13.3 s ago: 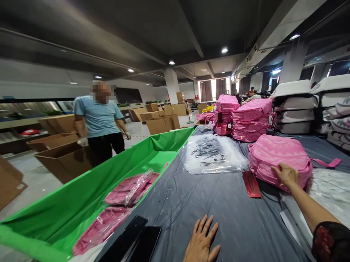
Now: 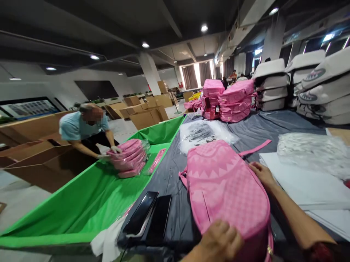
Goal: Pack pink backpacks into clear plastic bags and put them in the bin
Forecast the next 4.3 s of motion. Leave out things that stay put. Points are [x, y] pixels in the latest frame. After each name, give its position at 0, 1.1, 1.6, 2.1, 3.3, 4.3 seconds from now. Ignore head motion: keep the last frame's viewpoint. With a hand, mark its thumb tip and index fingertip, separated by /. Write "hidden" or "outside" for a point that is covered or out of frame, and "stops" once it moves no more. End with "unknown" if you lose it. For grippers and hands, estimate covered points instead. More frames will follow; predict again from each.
pink shark-pattern backpack: [227, 193] [221, 179] [225, 177] [228, 186] [216, 178] [210, 176]
left hand: [240, 236]/[236, 241] [280, 222]/[273, 233] [269, 236]/[263, 231] [267, 251]/[262, 257] [250, 245]/outside [207, 237]/[205, 231]
right hand: [249, 162]/[249, 165] [263, 228]/[258, 229] unknown

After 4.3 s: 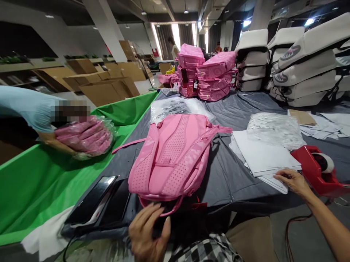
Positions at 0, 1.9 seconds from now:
red hang tag: [199, 206] [191, 214]
left hand: [165, 214]/[162, 209] [195, 208]/[189, 193]
right hand: [275, 176]/[277, 177] [233, 210]/[233, 213]

